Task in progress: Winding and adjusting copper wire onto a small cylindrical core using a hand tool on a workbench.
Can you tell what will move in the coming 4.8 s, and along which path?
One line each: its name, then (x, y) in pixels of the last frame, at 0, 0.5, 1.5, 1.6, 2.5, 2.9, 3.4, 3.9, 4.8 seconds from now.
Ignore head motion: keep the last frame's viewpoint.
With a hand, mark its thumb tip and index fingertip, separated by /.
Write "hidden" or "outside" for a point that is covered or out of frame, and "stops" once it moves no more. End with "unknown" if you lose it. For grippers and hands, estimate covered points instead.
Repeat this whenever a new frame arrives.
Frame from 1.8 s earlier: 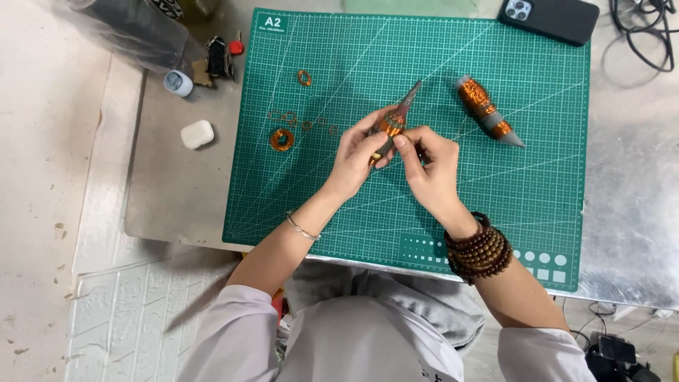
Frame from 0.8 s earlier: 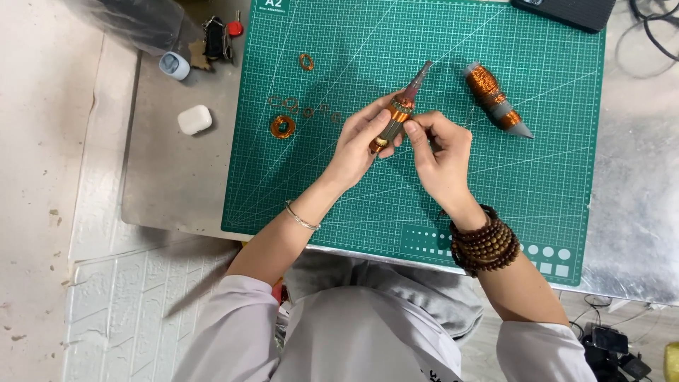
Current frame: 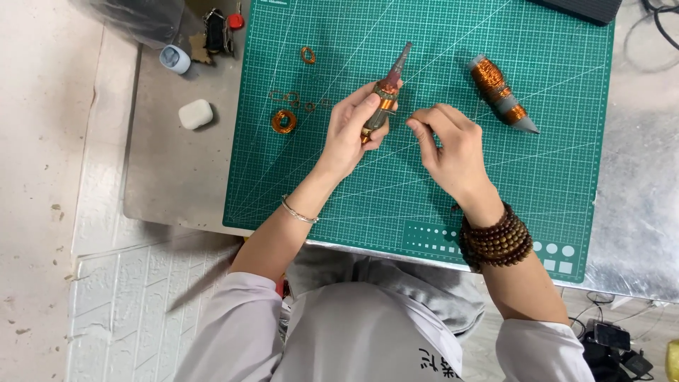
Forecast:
left hand: (378, 97)/(397, 82) (365, 88)/(390, 70) (384, 110)/(404, 89) (383, 111)/(403, 89) (394, 120)/(407, 96) (395, 113)/(409, 86) (389, 113)/(408, 88) (388, 110)/(407, 86) (389, 122)/(405, 98)
right hand: (410, 116)/(409, 124) (419, 111)/(417, 107) (409, 121)/(403, 130) (409, 122)/(404, 131) (406, 118)/(401, 129) (412, 116)/(404, 125) (412, 113)/(402, 123) (412, 116)/(403, 128) (406, 119)/(399, 130)

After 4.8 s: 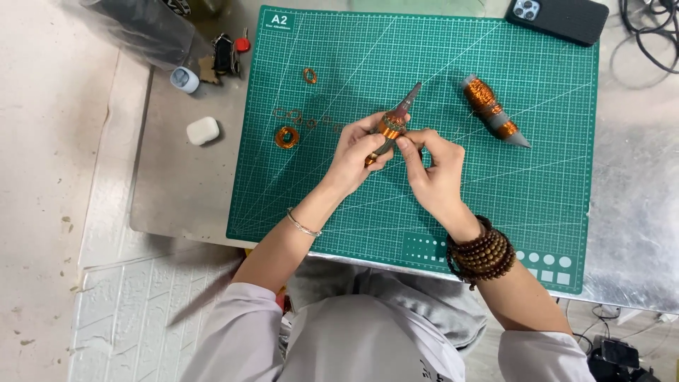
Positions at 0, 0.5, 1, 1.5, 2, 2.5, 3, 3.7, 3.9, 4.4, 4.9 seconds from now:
left hand: (387, 138)/(402, 116) (391, 131)/(407, 114) (393, 128)/(405, 106) (398, 135)/(408, 107) (389, 124)/(400, 104) (386, 120)/(403, 100) (388, 126)/(406, 100) (389, 143)/(401, 112) (395, 142)/(403, 111) (398, 136)/(404, 107) (390, 128)/(392, 101)

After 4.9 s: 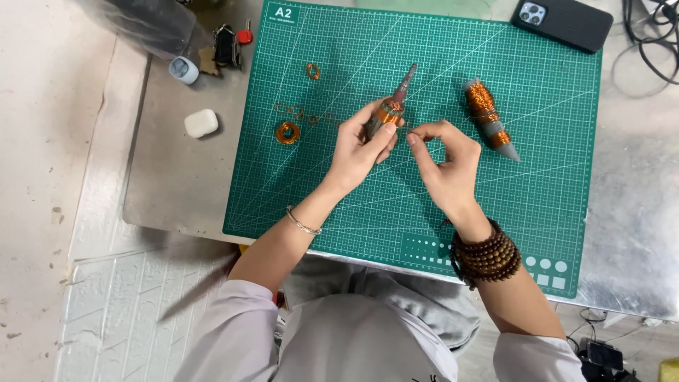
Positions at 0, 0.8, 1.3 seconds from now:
gray tapered spool of copper wire: (489, 120) (457, 128) (455, 129)

